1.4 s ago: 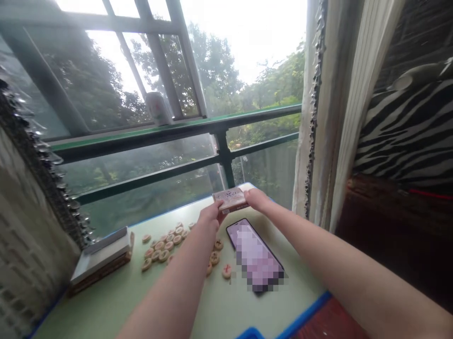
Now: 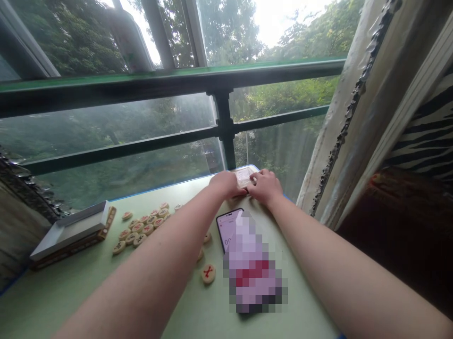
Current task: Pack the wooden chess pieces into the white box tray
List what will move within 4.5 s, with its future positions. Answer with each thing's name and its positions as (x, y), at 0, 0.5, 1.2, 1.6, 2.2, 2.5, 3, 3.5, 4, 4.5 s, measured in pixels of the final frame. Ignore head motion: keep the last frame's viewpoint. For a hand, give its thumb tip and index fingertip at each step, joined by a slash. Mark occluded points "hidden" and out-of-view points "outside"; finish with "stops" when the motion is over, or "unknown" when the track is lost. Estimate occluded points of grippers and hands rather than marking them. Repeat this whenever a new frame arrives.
left hand: (249, 193)/(234, 191) (251, 189)/(237, 184) (244, 191)/(237, 186) (243, 189)/(236, 185) (233, 185)/(229, 178) (171, 209)/(177, 204) (39, 287)/(67, 277) (85, 277)/(102, 270) (84, 274)/(99, 271) (92, 278)/(106, 273)
right hand: (251, 185)/(251, 178) (265, 180)/(269, 167) (261, 181)/(259, 172) (260, 180)/(260, 172) (263, 181)/(263, 173) (229, 191)/(226, 185) (68, 299)/(73, 287) (138, 262)/(138, 261) (92, 321)/(91, 309) (94, 319)/(102, 302)

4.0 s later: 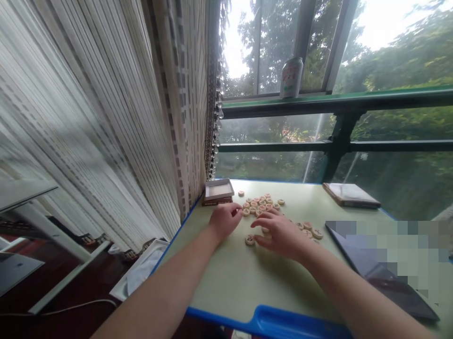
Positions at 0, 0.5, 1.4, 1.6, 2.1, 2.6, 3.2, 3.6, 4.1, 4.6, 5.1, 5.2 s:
white box tray: (219, 188) (219, 188) (219, 188) (219, 188) (217, 191) (239, 220) (238, 265) (233, 267) (231, 275) (256, 269) (268, 275) (268, 275)
left hand: (239, 211)/(241, 213) (241, 215)/(243, 216) (221, 202)/(226, 199) (203, 201)/(201, 191) (206, 198)/(201, 194) (200, 188)/(211, 194) (236, 215)/(230, 223) (234, 208)/(232, 217) (242, 248)/(242, 244) (260, 234)/(251, 240) (251, 192)/(245, 206) (247, 194)/(241, 208)
right hand: (255, 237)/(249, 231) (253, 237)/(251, 231) (250, 231)/(248, 213) (238, 220)/(236, 202) (222, 204)/(222, 203) (254, 239)/(252, 242) (249, 270)/(245, 268) (260, 222)/(258, 220) (273, 210)/(271, 211) (276, 217)/(271, 218) (268, 219)/(263, 218) (268, 220)/(262, 220)

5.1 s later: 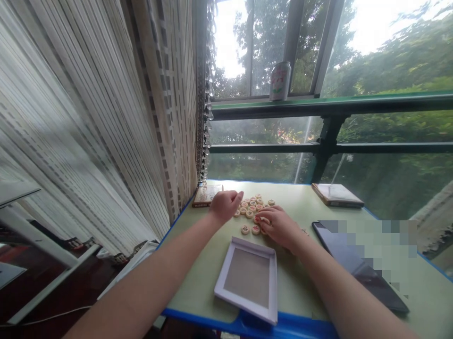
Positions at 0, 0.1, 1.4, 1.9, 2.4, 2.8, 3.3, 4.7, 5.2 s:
white box tray: (248, 278) (248, 278) (248, 278) (248, 278) (248, 278) (248, 278) (256, 286) (251, 287) (252, 288)
round wooden chess piece with red character: hidden hidden hidden hidden hidden hidden (266, 221) (239, 255) (238, 255)
left hand: (241, 195)/(234, 209) (237, 197)/(231, 210) (241, 214)/(234, 219) (239, 209)/(229, 217) (240, 212)/(231, 219) (242, 219)/(235, 223) (235, 253)/(238, 250) (240, 252)/(241, 249) (241, 250)/(241, 249)
right hand: (258, 221)/(253, 221) (257, 222)/(252, 222) (265, 224)/(266, 226) (267, 218)/(264, 218) (268, 220)/(260, 216) (261, 223)/(262, 222) (260, 224)/(263, 225) (244, 260)/(243, 252) (240, 258)/(241, 254)

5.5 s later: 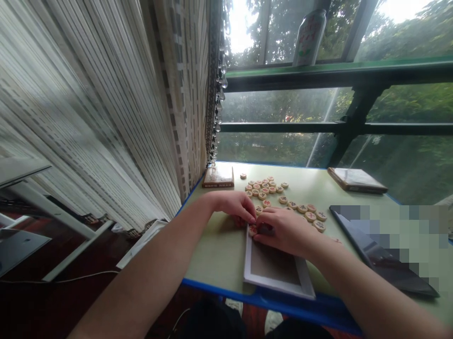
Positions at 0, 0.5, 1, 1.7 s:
right hand: (257, 235)/(257, 229) (260, 226)/(265, 228) (271, 203)/(266, 202) (275, 201)/(276, 203)

